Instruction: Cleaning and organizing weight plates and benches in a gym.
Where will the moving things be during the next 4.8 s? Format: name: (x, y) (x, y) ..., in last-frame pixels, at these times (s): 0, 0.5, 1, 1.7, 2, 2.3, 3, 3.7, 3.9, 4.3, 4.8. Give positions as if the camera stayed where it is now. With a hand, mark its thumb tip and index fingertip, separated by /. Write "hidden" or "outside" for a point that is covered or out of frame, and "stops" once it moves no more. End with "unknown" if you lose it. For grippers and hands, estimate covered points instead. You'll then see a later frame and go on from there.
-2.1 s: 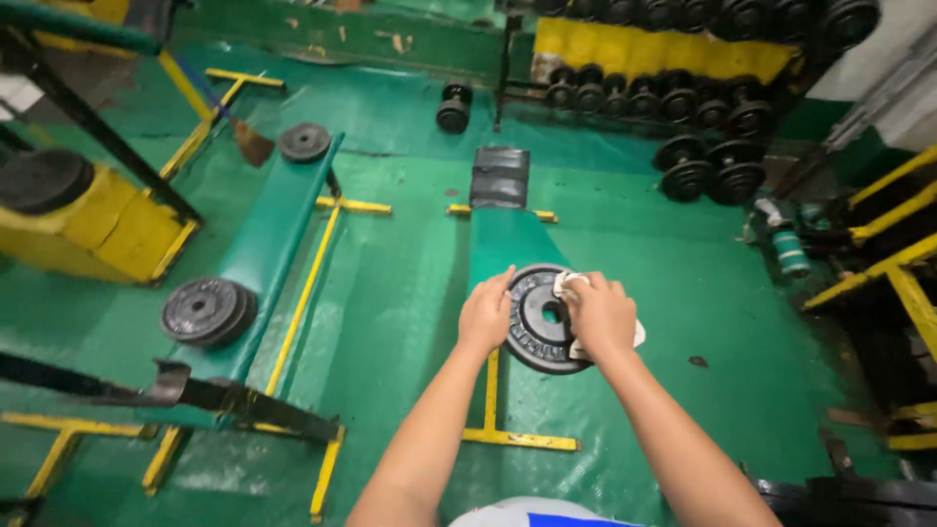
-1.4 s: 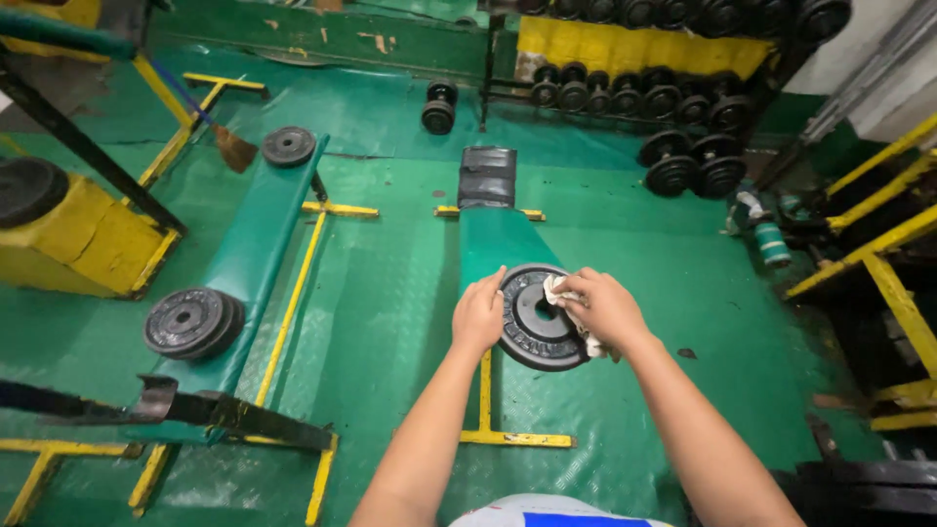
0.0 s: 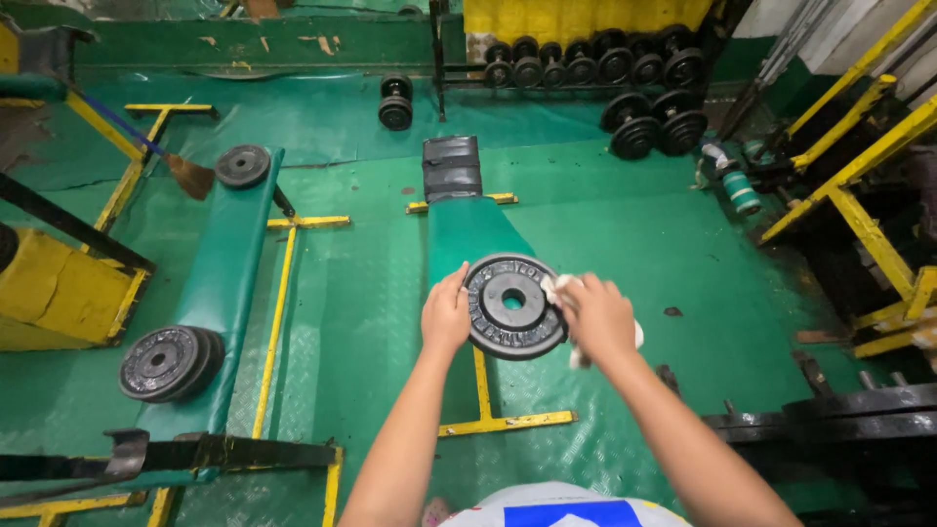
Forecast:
off-white cleaning cloth: (583, 313) (561, 327) (585, 300) (543, 306) (578, 303) (575, 330) (551, 294) (540, 319) (542, 299) (591, 332) (536, 310)
right hand: (559, 306)/(559, 294) (502, 331)/(500, 322) (544, 283)/(540, 274) (490, 304)/(490, 298) (538, 284)/(537, 272) (541, 329)/(539, 315) (504, 287)/(502, 280) (485, 318)/(481, 310) (489, 289)/(489, 283) (561, 326)/(562, 313) (484, 312)/(480, 306)

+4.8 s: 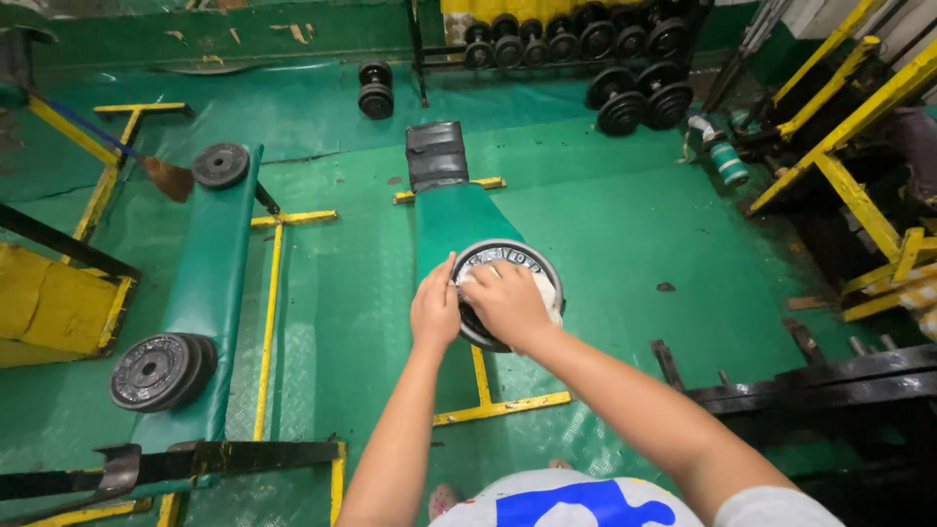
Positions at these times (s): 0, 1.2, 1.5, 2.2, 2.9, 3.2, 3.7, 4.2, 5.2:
small black weight plate: (505, 293) (499, 290) (502, 288) (500, 292) (500, 283) (500, 285) (498, 292) (554, 315) (492, 282)
off-white cleaning cloth: (527, 293) (533, 267) (582, 295) (534, 289) (557, 315) (533, 352) (542, 369) (604, 390) (568, 279)
left hand: (449, 283)/(452, 255) (447, 281)/(451, 254) (447, 280)/(450, 253) (448, 283)/(451, 256) (447, 275)/(450, 249) (447, 276)/(450, 251) (449, 291)/(444, 260) (514, 306)/(494, 274) (458, 286)/(450, 258)
right hand: (474, 298)/(469, 292) (479, 266)/(479, 258) (548, 279)/(548, 270) (477, 289)/(478, 286) (535, 310)/(578, 287) (532, 310)/(545, 306) (525, 321)/(516, 314) (585, 343)/(583, 323) (527, 310)/(515, 300)

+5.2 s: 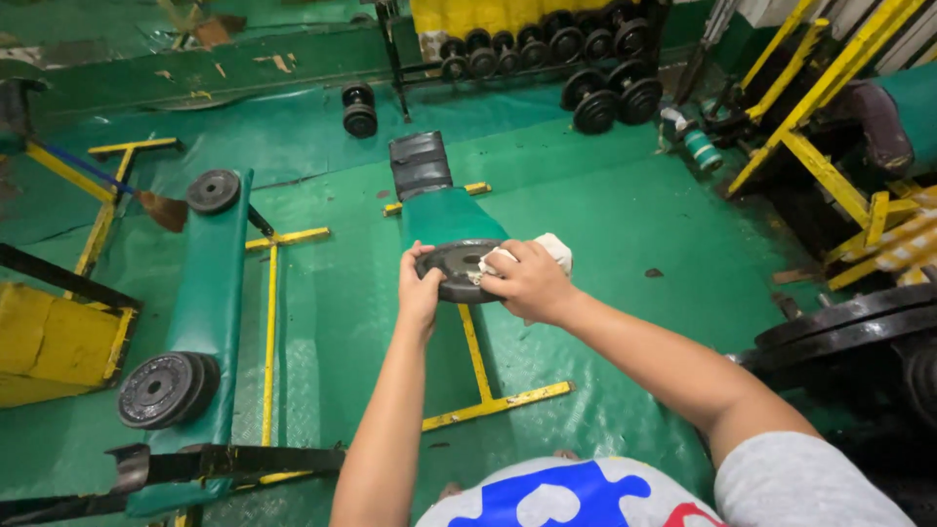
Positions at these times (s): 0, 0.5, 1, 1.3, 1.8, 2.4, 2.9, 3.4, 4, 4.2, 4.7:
small black weight plate: (468, 268) (479, 278) (477, 276) (477, 281) (477, 280) (479, 279) (474, 280) (468, 290) (465, 361) (442, 420) (375, 498)
off-white cleaning cloth: (536, 256) (536, 278) (528, 287) (514, 262) (508, 270) (505, 266) (498, 273) (496, 282) (535, 323) (495, 331) (451, 305)
left hand: (439, 276)/(430, 250) (456, 293)/(430, 252) (455, 307)/(428, 267) (456, 307)/(424, 269) (456, 309)/(424, 268) (457, 309)/(426, 270) (453, 307)/(399, 297) (440, 306)/(415, 319) (429, 369)/(436, 361) (424, 404)/(426, 406) (369, 484)/(357, 499)
right hand: (501, 290)/(488, 280) (499, 309)/(490, 301) (496, 328)/(489, 305) (478, 270)/(474, 245) (482, 265)/(484, 249) (496, 264)/(502, 234) (492, 276)/(497, 248) (492, 290)/(497, 262) (549, 293)/(541, 276) (508, 309)/(510, 278) (472, 271)/(484, 250)

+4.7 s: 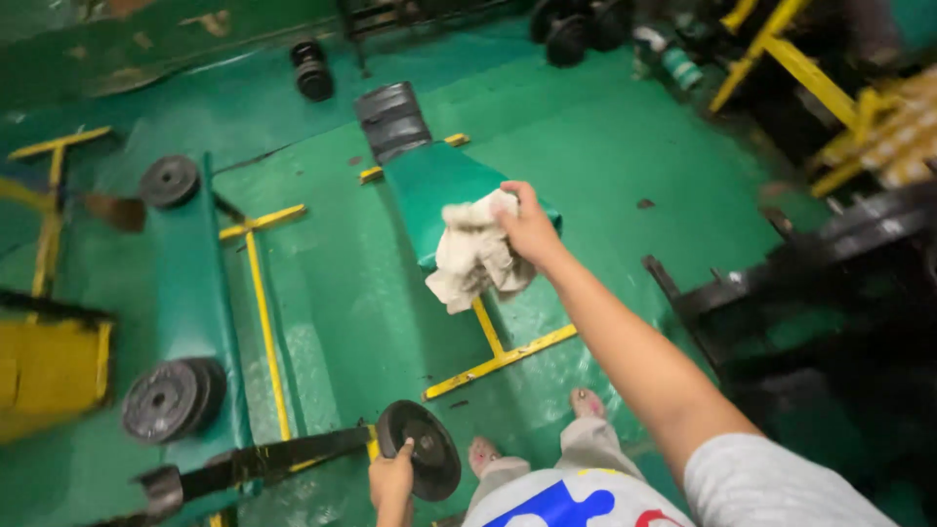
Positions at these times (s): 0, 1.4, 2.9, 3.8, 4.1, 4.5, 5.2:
small black weight plate: (420, 449) (736, 304) (936, 72) outside outside outside outside
off-white cleaning cloth: (477, 250) outside stops
left hand: (412, 438)/(402, 454) (701, 300)/(671, 302) (913, 55)/(888, 67) outside outside outside outside
right hand: (495, 211)/(504, 187) (730, 311)/(707, 320) outside/(927, 142) outside outside outside outside

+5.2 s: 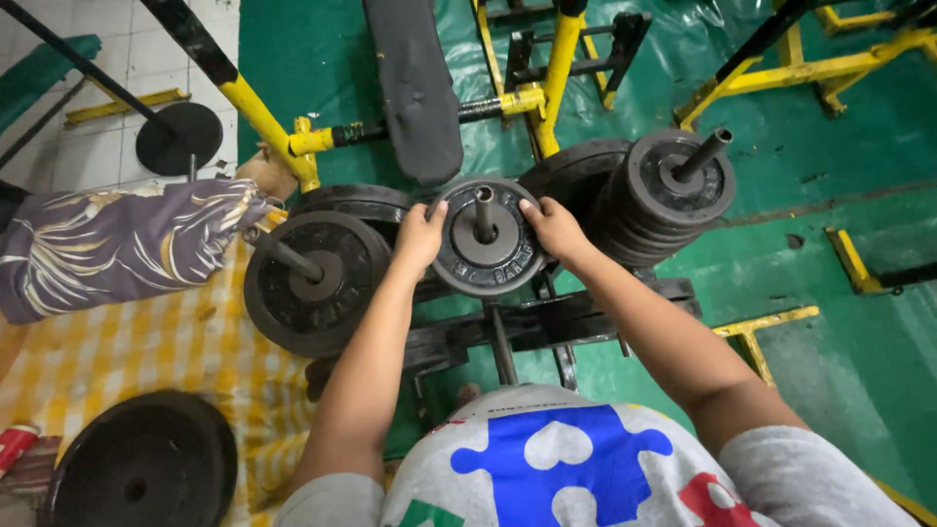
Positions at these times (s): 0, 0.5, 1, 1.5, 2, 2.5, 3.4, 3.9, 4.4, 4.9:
small black weight plate: (486, 234) (473, 265) (464, 270) (456, 267) (452, 242) (460, 236) hidden hidden hidden hidden
left hand: (443, 203)/(438, 213) (432, 240)/(422, 251) (426, 246)/(415, 256) (416, 239)/(410, 247) (431, 252)/(422, 244) (559, 304)/(561, 289) (866, 490)/(855, 452) (932, 357)/(917, 332) (881, 243)/(867, 237) (921, 205)/(908, 202)
right hand: (522, 202)/(526, 215) (504, 254)/(518, 242) (496, 265)/(524, 253) (491, 271)/(524, 259) (486, 266)/(515, 262) (555, 296)/(563, 288) (880, 504)/(885, 495) outside outside outside

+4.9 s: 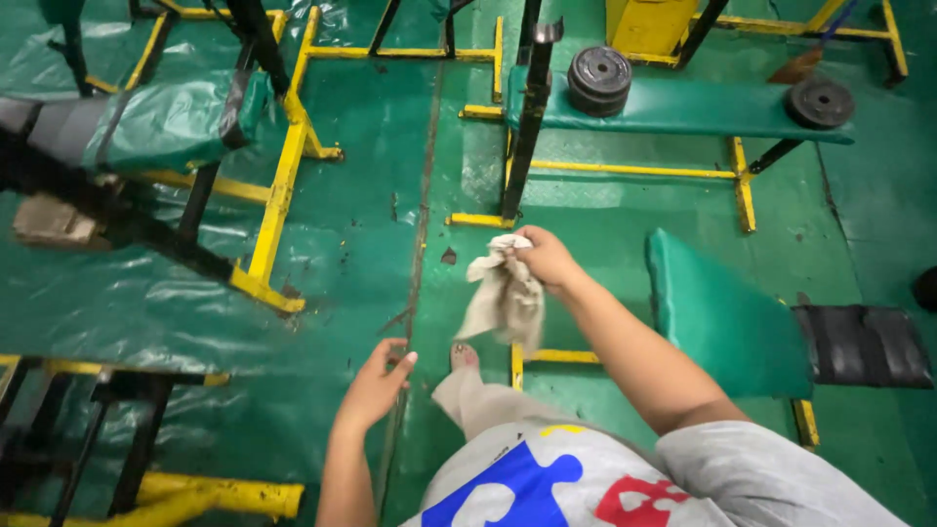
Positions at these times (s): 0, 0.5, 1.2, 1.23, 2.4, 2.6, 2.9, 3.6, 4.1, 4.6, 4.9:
off-white cleaning cloth: (504, 287) (531, 169) (623, 136) (624, 135) (743, 66) (757, 94) (774, 59) (797, 29) (809, 59) (822, 65) (814, 75)
left hand: (414, 357)/(406, 343) (517, 207)/(481, 157) (599, 140)/(600, 136) (603, 137)/(605, 132) (709, 91)/(721, 77) (719, 89)/(735, 74) (741, 55)/(754, 44) (775, 32)/(773, 15) (809, 59)/(800, 60) (816, 75)/(799, 78) (807, 77)/(777, 67)
right hand: (506, 251)/(507, 244) (541, 146)/(528, 138) (701, 127)/(657, 108) (698, 130)/(654, 114) (803, 73)/(803, 68) (804, 88)/(806, 90) (826, 79)/(822, 63) (784, 50)/(794, 54) (810, 65)/(819, 70) (811, 76)/(838, 55) (800, 95)/(820, 79)

